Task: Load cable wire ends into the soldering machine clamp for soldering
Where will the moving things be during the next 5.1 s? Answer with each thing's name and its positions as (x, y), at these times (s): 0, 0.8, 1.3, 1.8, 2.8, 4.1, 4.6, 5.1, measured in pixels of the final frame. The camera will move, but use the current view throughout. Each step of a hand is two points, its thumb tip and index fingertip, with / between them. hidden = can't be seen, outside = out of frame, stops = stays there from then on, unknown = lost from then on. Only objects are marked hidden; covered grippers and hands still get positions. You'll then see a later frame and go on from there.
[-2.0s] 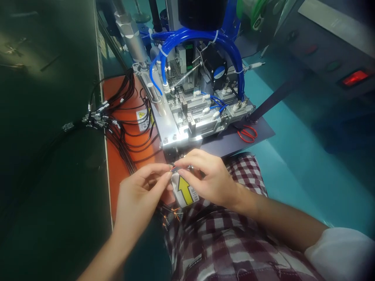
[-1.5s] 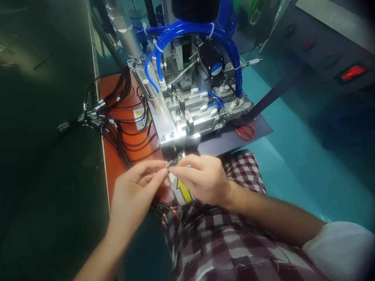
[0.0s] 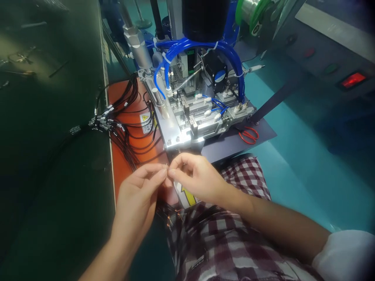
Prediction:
black cable with stripped colored wire ends: (168, 167) (172, 174) (175, 172) stops
left hand: (170, 170)/(166, 170) (172, 174)/(171, 180) (174, 171)/(172, 179) (177, 173)/(172, 173) (174, 171)/(169, 172) (177, 173)/(173, 177) stops
right hand: (169, 172)/(172, 175) (173, 170)/(176, 174) (177, 166)/(179, 171) (178, 169)/(181, 175) (176, 169)/(176, 169) (179, 167)/(180, 172) (180, 171)/(183, 176) (177, 170)/(180, 173)

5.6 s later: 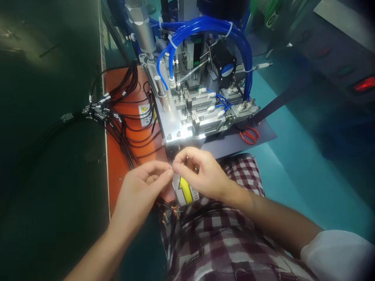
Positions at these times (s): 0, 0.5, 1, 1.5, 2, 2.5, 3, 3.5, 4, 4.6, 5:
black cable with stripped colored wire ends: (172, 168) (172, 168) (176, 172) (173, 169) (176, 167) (174, 167) (179, 163) (180, 161) (181, 163) (184, 166) (185, 165)
left hand: (175, 171)/(170, 176) (175, 170)/(171, 174) (179, 175)/(174, 176) (176, 172)/(171, 174) (175, 171)/(171, 173) (176, 169)/(171, 171) (178, 161)/(173, 169) (181, 159)/(176, 165) (180, 162)/(175, 165) (184, 171)/(178, 172) (178, 174)/(181, 175)
right hand: (175, 167)/(176, 169) (174, 167)/(176, 170) (174, 168)/(177, 172) (175, 169)/(178, 172) (176, 163)/(179, 168) (178, 165)/(179, 171) (185, 159)/(184, 165) (182, 163)/(184, 165) (183, 166)/(187, 168) (190, 163)/(190, 168) (194, 167)/(196, 174)

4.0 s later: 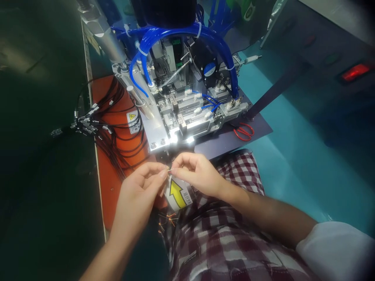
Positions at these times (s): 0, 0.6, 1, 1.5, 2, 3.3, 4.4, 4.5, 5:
left hand: (167, 170)/(165, 172) (171, 179)/(167, 179) (166, 183)/(169, 183) (166, 180)/(165, 184) (167, 180)/(165, 181) (168, 173)/(164, 176) (166, 170)/(163, 177) (167, 169)/(164, 177) (170, 169)/(166, 176)
right hand: (170, 174)/(175, 175) (177, 171)/(177, 176) (181, 175)/(183, 181) (180, 173)/(178, 175) (176, 172)/(177, 174) (170, 169)/(173, 174) (169, 165)/(171, 171) (168, 169)/(171, 171) (172, 167)/(175, 173)

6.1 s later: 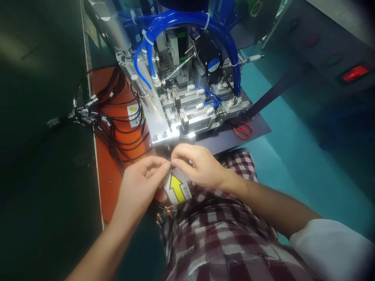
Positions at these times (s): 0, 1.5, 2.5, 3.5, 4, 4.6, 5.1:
black cable with stripped colored wire ends: (171, 162) (178, 154) stops
left hand: (172, 163)/(168, 169) (165, 163)/(175, 157) stops
right hand: (174, 162)/(176, 168) (178, 151)/(185, 157) (179, 152)/(184, 157) (180, 153)/(185, 157) (181, 152)/(183, 155) (183, 152)/(184, 154) (185, 155)/(185, 159)

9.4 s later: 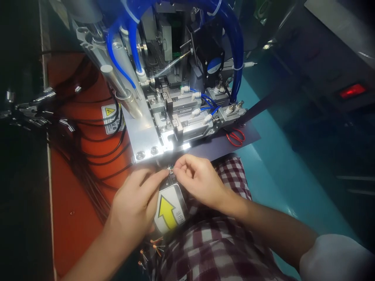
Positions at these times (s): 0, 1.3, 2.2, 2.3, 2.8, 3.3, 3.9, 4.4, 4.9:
left hand: (156, 182)/(166, 173) (151, 184)/(162, 174) (149, 186)/(162, 174) (149, 185)/(162, 174) (150, 185)/(162, 175) (150, 186)/(162, 175) (150, 185)/(163, 174) (150, 186)/(164, 175) (147, 183)/(160, 177)
right hand: (176, 171)/(177, 176) (176, 169)/(176, 171) (174, 168)/(176, 172) (174, 167)/(177, 171) (173, 165)/(175, 170) stops

